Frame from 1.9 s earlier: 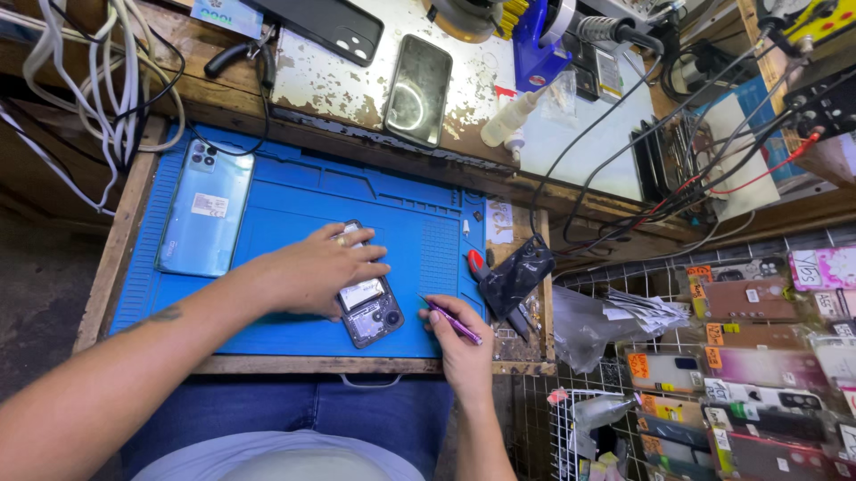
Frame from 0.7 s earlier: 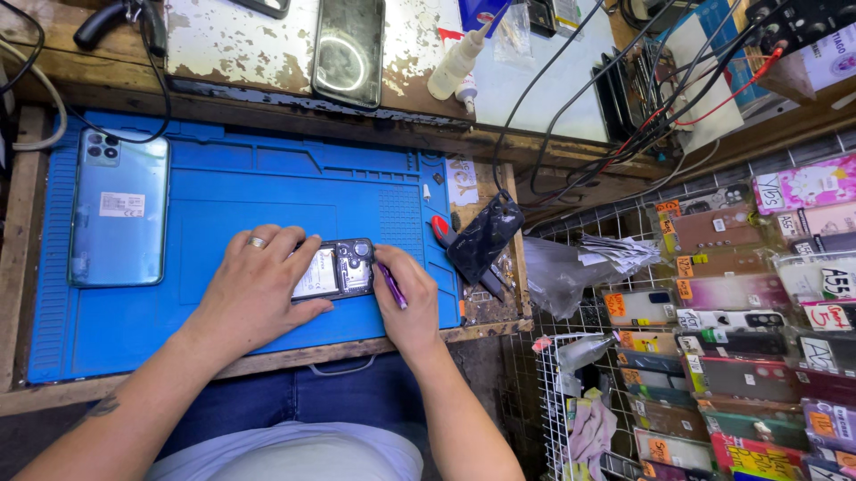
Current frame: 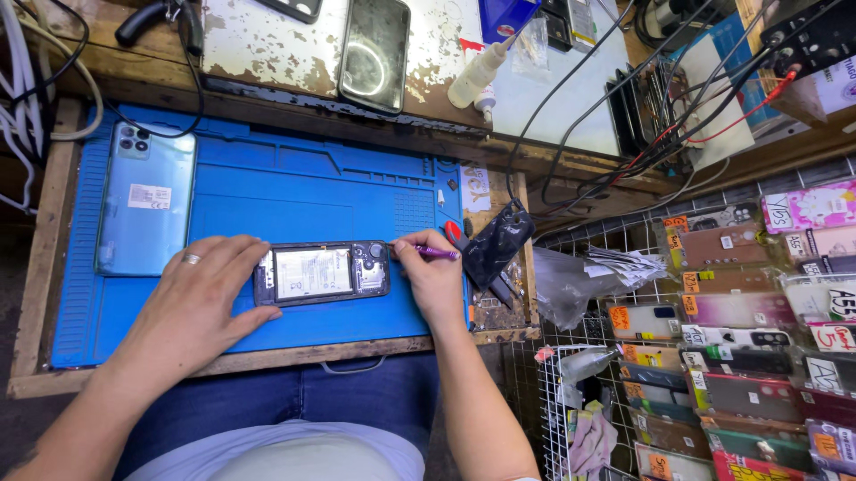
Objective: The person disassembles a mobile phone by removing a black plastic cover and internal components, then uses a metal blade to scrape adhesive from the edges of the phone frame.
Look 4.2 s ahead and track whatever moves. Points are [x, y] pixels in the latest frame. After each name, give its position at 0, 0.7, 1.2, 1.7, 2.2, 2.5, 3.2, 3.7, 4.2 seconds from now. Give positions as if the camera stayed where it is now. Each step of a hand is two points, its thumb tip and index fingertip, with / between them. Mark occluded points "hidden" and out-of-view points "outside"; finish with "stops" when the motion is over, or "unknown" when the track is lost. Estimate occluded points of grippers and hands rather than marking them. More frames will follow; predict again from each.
purple precision screwdriver: [428, 251] [429, 244] [429, 245] [420, 245] [436, 286] [437, 290] [438, 291] [437, 292] [411, 315]
left hand: [274, 314]/[261, 243] [277, 312]/[262, 251] [276, 313]/[260, 253] [277, 311]/[259, 257] [276, 314]/[263, 255] [274, 315]/[261, 262] [274, 315]/[259, 271] [274, 315]/[259, 268] [276, 313]/[263, 249]
right hand: [399, 242]/[397, 242] [400, 235]/[401, 241] [395, 238]/[395, 242] [387, 238]/[388, 241] [405, 281]/[405, 279] [408, 289]/[407, 287] [407, 288]/[408, 288] [404, 290]/[404, 289] [394, 295]/[392, 279]

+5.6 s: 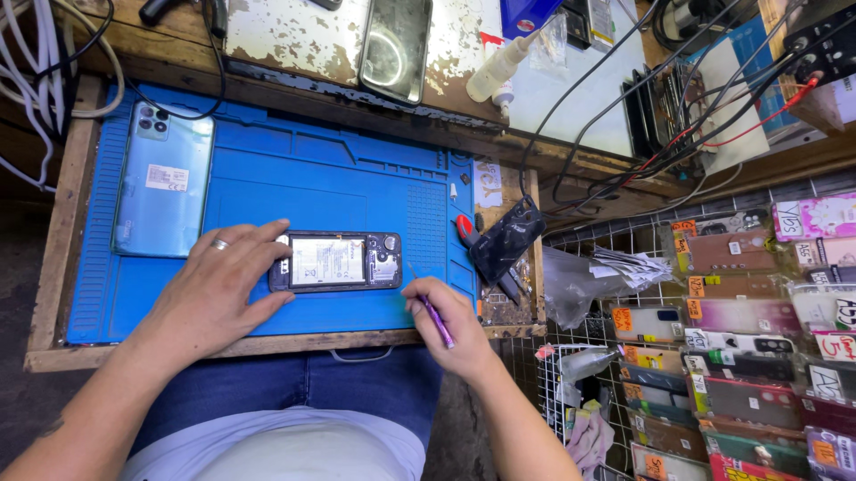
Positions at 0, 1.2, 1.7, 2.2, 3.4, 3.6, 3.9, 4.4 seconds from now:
purple precision screwdriver: [433, 314] [423, 328] [418, 316] [415, 315] [385, 301] [341, 295] [312, 268] [440, 294]
left hand: [288, 298]/[284, 248] [317, 296]/[311, 245] [312, 292]/[303, 239] [311, 292]/[303, 233] [285, 301]/[283, 220] [291, 301]/[274, 215] [288, 300]/[270, 216] [287, 298]/[274, 225]
right hand: [416, 306]/[408, 295] [397, 323]/[388, 303] [399, 304]/[388, 294] [393, 299]/[389, 289] [355, 301]/[356, 291] [318, 293]/[322, 278] [288, 258]/[294, 245] [410, 277]/[417, 270]

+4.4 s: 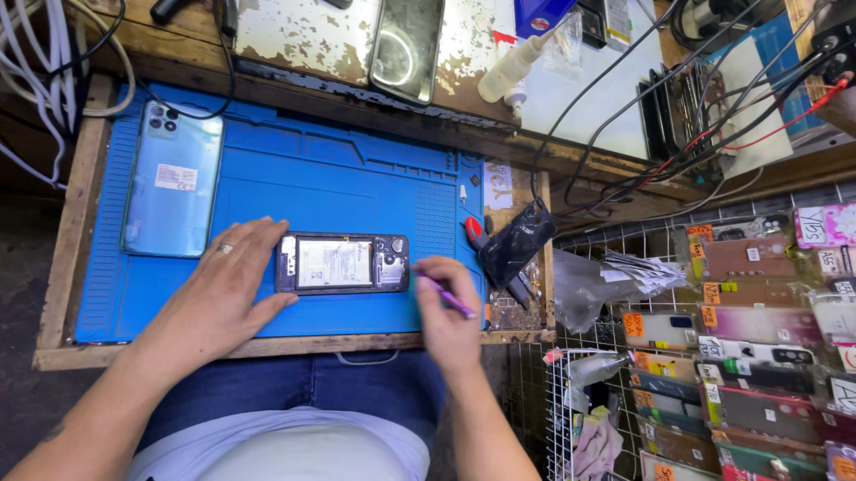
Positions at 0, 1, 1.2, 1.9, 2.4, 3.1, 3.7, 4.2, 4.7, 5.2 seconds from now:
opened phone with exposed battery: [342, 263] [354, 249] [350, 248] stops
purple precision screwdriver: [448, 297] [431, 268] [436, 278] [436, 278] [436, 278] [436, 278] [436, 278] [436, 278] hidden hidden
black plastic phone back cover: [516, 244] [516, 244] [517, 242] [518, 216] [379, 168] [375, 170] [353, 141] [307, 148] [320, 151] [329, 157]
left hand: [294, 298]/[283, 225] [322, 280]/[328, 204] [316, 281]/[322, 203] [318, 279]/[323, 203] [320, 278]/[325, 203] [318, 170]/[298, 139] [315, 169]/[316, 145] [312, 164]/[314, 145] [336, 195]/[341, 189] [341, 196]/[340, 192]
right hand: [418, 279]/[424, 272] [443, 274]/[453, 268] [466, 266]/[504, 246] [556, 249]/[556, 236] [437, 162]/[443, 156] [435, 167]/[435, 149] [417, 179]/[419, 171] [381, 202]/[378, 185] [382, 196]/[372, 200] [381, 198]/[385, 204]

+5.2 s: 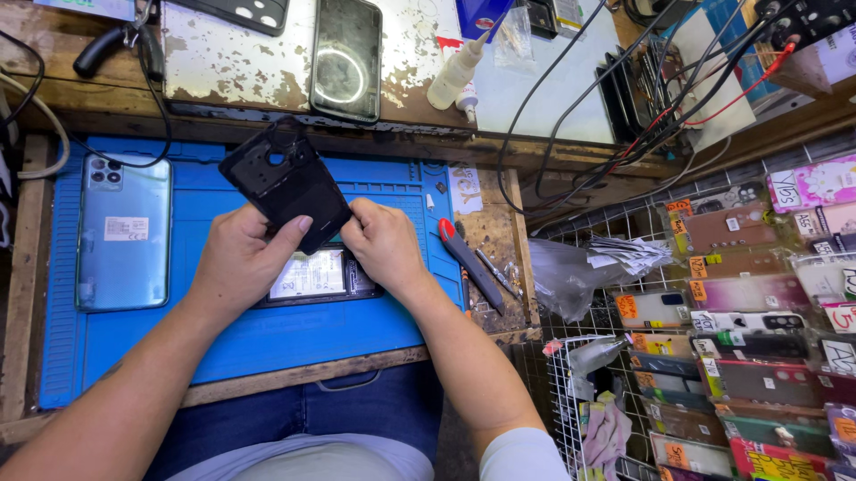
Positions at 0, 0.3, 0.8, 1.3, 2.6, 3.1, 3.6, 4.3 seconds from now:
black plastic phone back cover: [286, 184] [270, 171] [276, 192] [284, 192] [253, 175] [288, 190] [310, 199] [293, 192]
left hand: [305, 221]/[305, 217] [294, 207]/[290, 195] [317, 229]/[313, 216] [308, 215]/[307, 217] [302, 212]/[304, 207] [312, 225]/[307, 219] [316, 230]/[302, 217] [309, 229]/[294, 219]
right hand: [349, 216]/[355, 221] [338, 220]/[331, 216] [338, 219]/[340, 216] [349, 213]/[353, 215] [351, 210]/[342, 214] [336, 226]/[337, 219] [341, 233]/[346, 230] [367, 207]/[365, 214]

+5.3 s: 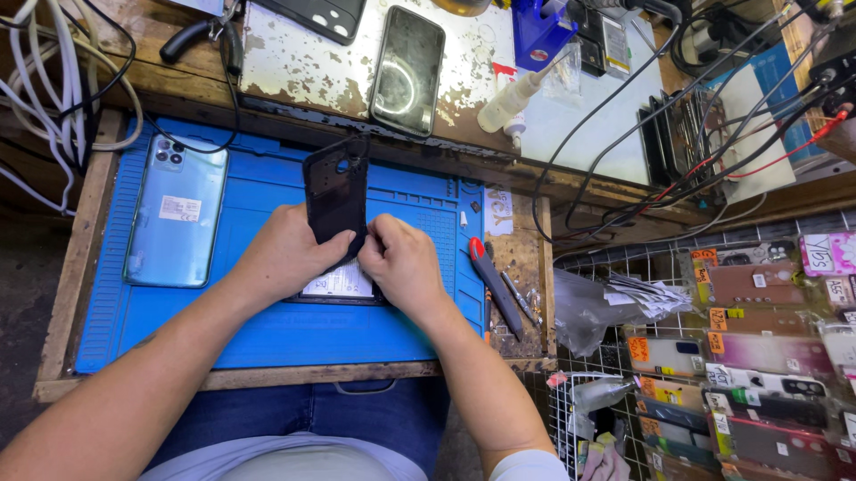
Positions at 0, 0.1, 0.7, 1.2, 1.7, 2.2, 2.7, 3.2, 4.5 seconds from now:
opened phone with exposed battery: [345, 278] [345, 278] [345, 278] [345, 278] [345, 278] [345, 278] [345, 278] [345, 278] [374, 215]
black plastic phone back cover: [337, 198] [339, 200] [325, 189] [343, 200] [350, 201] [313, 178] [331, 182] [332, 164] [329, 172]
left hand: [350, 238]/[341, 228] [350, 239]/[340, 228] [343, 230]/[336, 223] [353, 239]/[341, 226] [354, 235]/[339, 221] [340, 222]/[334, 211] [334, 217]/[327, 180] [320, 201]/[325, 179] [309, 207]/[321, 185]
right hand: [368, 238]/[374, 236] [369, 240]/[373, 235] [371, 229]/[364, 233] [370, 237]/[374, 232] [372, 237]/[383, 241] [385, 220]/[382, 227] [438, 285]/[437, 288] [508, 414]/[514, 397] [389, 250]/[400, 180]

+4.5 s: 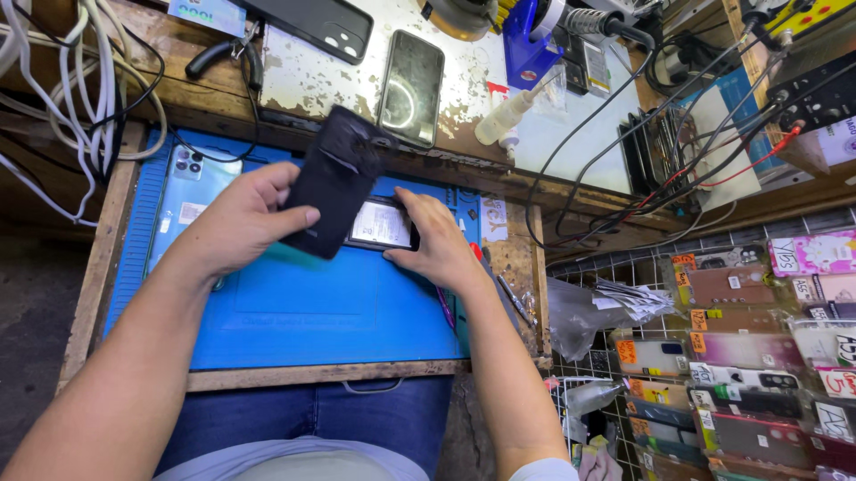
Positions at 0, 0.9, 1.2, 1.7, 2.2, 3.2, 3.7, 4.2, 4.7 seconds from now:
purple precision screwdriver: [445, 309] [464, 313] [445, 338] [378, 363] [369, 364] [364, 362] [365, 363] [394, 360] [433, 323]
black plastic phone back cover: [334, 182] [315, 262] [291, 278] [299, 279] stops
left hand: [316, 215]/[327, 194] [316, 304]/[276, 229] [300, 324]/[274, 271] [321, 324]/[295, 264] stops
right hand: [389, 258]/[400, 190] [459, 313]/[465, 299] [425, 326]/[429, 318] [359, 350]/[365, 338] [351, 349]/[360, 339] [345, 345]/[355, 341] [347, 343]/[356, 339] [384, 348]/[376, 330] [483, 309]/[492, 289]

